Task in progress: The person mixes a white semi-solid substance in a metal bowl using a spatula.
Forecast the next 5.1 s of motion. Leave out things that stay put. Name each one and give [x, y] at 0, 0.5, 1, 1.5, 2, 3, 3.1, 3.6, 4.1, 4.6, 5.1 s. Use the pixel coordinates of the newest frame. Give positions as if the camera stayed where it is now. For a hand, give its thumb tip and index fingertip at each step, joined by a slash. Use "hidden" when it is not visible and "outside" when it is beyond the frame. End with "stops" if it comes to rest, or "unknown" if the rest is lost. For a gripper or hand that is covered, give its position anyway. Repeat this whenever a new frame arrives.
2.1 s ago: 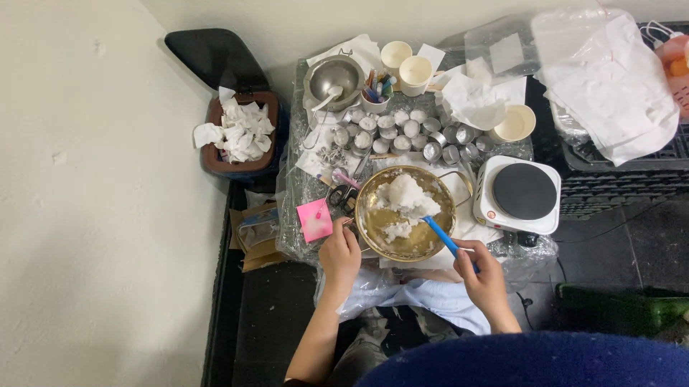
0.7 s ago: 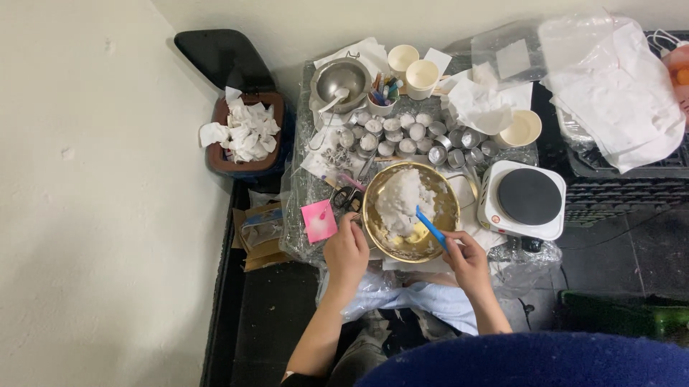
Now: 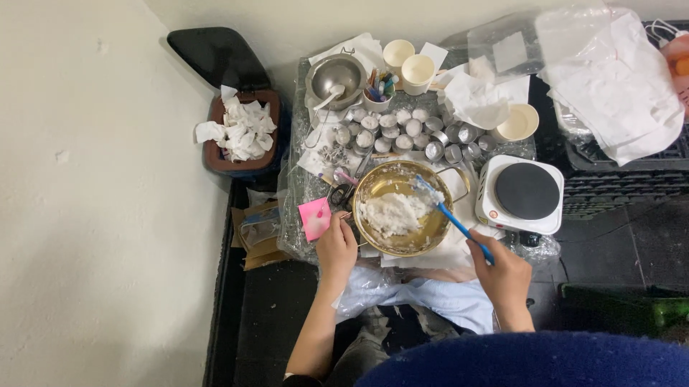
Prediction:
blue spatula: [452, 219] [458, 211] [461, 198] [464, 210] [464, 217] [450, 253] [446, 257] [419, 264] [396, 256] [396, 240] [421, 253]
gold metal bowl with handles: [403, 209] [407, 214] stops
right hand: [467, 245]/[472, 234] [475, 234]/[478, 223] [501, 227]/[490, 211] [509, 242]/[493, 218] [503, 242]/[495, 226] [473, 265]/[472, 255] [467, 271]/[467, 261] [434, 275]/[438, 273] [411, 265]/[412, 271] [415, 254]/[406, 258] [435, 271]/[437, 259]

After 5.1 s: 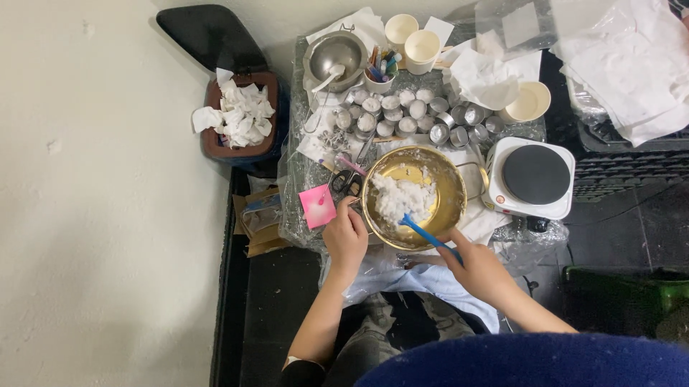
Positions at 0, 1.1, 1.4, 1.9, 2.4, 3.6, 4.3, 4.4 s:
blue spatula: [425, 234] [437, 226] [442, 217] [475, 215] [452, 243] [432, 234] [406, 228] [413, 223]
right hand: [440, 253]/[442, 240] [449, 250]/[448, 241] [461, 245]/[461, 232] [496, 241]/[495, 227] [479, 260]/[477, 252] [444, 252]/[449, 243] [426, 251]/[427, 255] [436, 246]/[437, 247]

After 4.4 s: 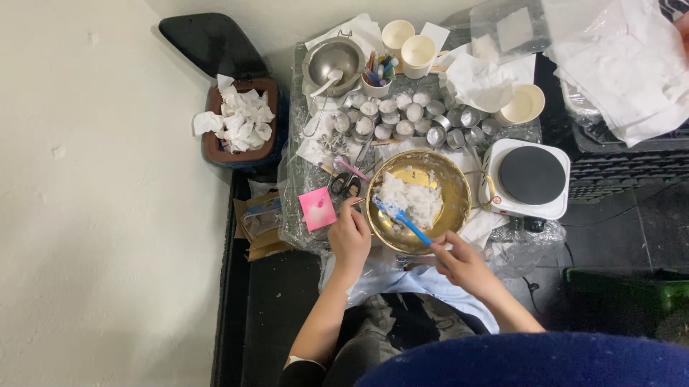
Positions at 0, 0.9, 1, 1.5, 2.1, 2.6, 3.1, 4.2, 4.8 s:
blue spatula: [411, 226] [452, 214] [460, 211] [469, 207] [442, 222] [466, 206] [453, 210] [463, 208] [459, 207]
left hand: [355, 210]/[357, 198] [353, 208]/[355, 198] [354, 210]/[355, 198] [365, 213]/[361, 202] [372, 229]/[364, 208] [367, 221]/[358, 204] [372, 223]/[363, 214] [378, 226]/[364, 227] [378, 226]/[366, 222]
right hand: [434, 248]/[435, 249] [476, 236]/[475, 221] [480, 236]/[478, 221] [489, 232]/[489, 217] [463, 229]/[458, 230] [479, 225]/[478, 211] [472, 226]/[480, 210] [482, 224]/[490, 219] [478, 221]/[484, 212]

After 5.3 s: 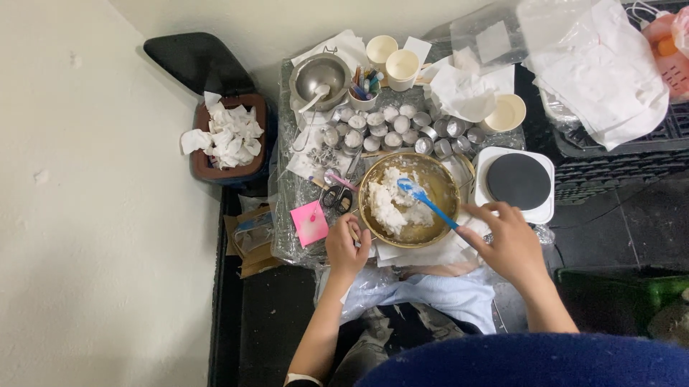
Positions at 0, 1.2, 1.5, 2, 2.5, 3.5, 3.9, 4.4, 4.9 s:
blue spatula: [435, 210] [431, 207] [431, 207] [467, 199] [444, 175] [417, 189] [425, 210] [432, 209] [435, 225]
left hand: [367, 229]/[355, 219] [394, 210]/[389, 207] [384, 210]/[378, 203] [366, 221]/[344, 203] [355, 230]/[352, 205] [358, 234]/[349, 205] [351, 223]/[346, 201] stops
right hand: [458, 229]/[465, 209] [445, 211]/[446, 187] [451, 238]/[453, 220] [476, 208]/[486, 202] [454, 175]/[460, 174] [427, 201]/[430, 196] [435, 227]/[435, 218] [445, 228]/[443, 227] [460, 238]/[457, 245]

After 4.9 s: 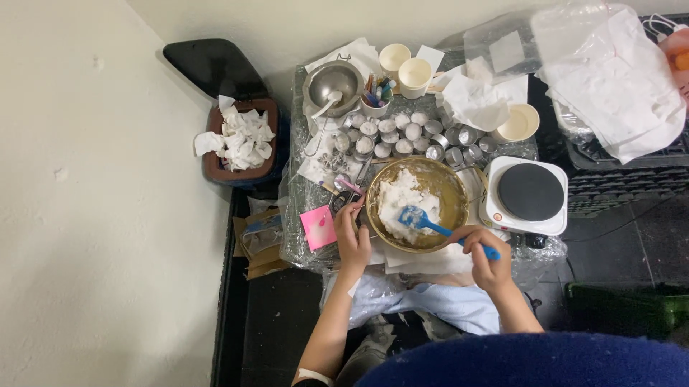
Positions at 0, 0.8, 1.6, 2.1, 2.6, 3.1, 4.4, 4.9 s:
blue spatula: [446, 232] [455, 237] [475, 225] [475, 240] [464, 246] [464, 219] [470, 236] [470, 236]
right hand: [470, 246]/[467, 253] [491, 250]/[479, 257] [501, 237]/[492, 237] [501, 241]/[486, 248] [485, 242]/[477, 257] [496, 213]/[491, 211] [463, 259]/[470, 256] [460, 264]/[466, 257]

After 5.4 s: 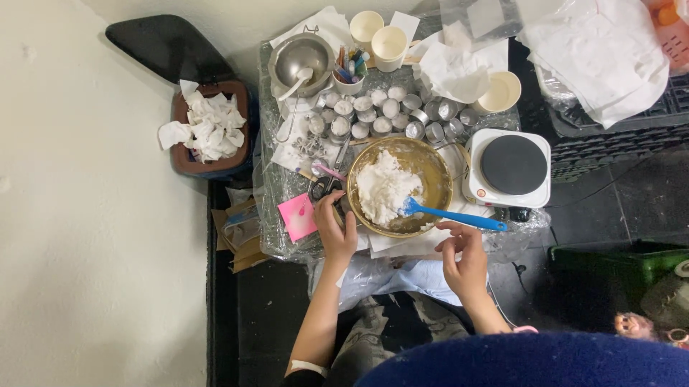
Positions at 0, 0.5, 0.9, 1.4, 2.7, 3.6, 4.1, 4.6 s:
blue spatula: [452, 216] [452, 216] [452, 216] [452, 216] [452, 216] [444, 213] [444, 196] [422, 212]
right hand: [448, 241]/[456, 233] [432, 247]/[438, 235] [446, 228]/[441, 216] [406, 201]/[420, 187] [434, 203]/[421, 190] [454, 211]/[451, 208] [459, 192]/[452, 198] [433, 218]/[432, 220]

